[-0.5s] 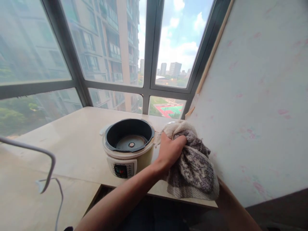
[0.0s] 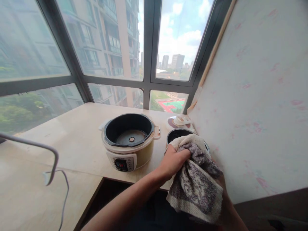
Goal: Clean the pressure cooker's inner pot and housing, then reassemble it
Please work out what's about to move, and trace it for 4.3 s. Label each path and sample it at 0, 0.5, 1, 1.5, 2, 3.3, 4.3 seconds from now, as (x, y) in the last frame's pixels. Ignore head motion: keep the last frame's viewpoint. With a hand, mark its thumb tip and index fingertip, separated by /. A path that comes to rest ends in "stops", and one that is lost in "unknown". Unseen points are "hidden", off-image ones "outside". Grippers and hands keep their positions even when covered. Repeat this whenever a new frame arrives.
gray patterned cloth: (195, 178) (234, 179) (240, 185) (220, 171) (211, 166) (199, 167) (199, 167)
black and copper inner pot: (179, 137) (179, 137) (179, 137) (179, 137) (179, 137) (184, 140) (184, 105)
left hand: (191, 155)/(199, 143) (208, 173)/(198, 155) (248, 206)/(221, 170) (220, 190)/(207, 166) (193, 184)/(194, 177) (173, 145)/(167, 138) (175, 108)/(171, 89)
right hand: (194, 163)/(193, 149) (240, 174)/(238, 168) (240, 188)/(236, 186) (214, 169)/(218, 172) (209, 159)/(215, 162) (209, 142)/(202, 141) (231, 109)/(235, 97)

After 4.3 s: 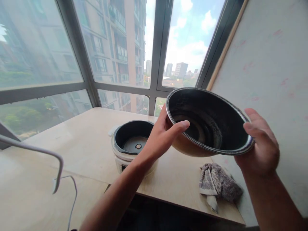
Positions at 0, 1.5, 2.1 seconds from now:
black and copper inner pot: (207, 124) (139, 134) (139, 139)
right hand: (244, 123)/(247, 112) (152, 127)/(155, 119) (156, 138)/(151, 125)

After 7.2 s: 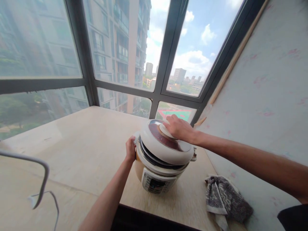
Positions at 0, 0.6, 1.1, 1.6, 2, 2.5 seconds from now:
white and maroon cooker lid: (166, 141) (163, 147) stops
right hand: (163, 123)/(166, 122) (158, 130)/(161, 127) (159, 130)/(159, 127) (159, 130)/(160, 128) (159, 132)/(158, 129) (159, 134)/(157, 130)

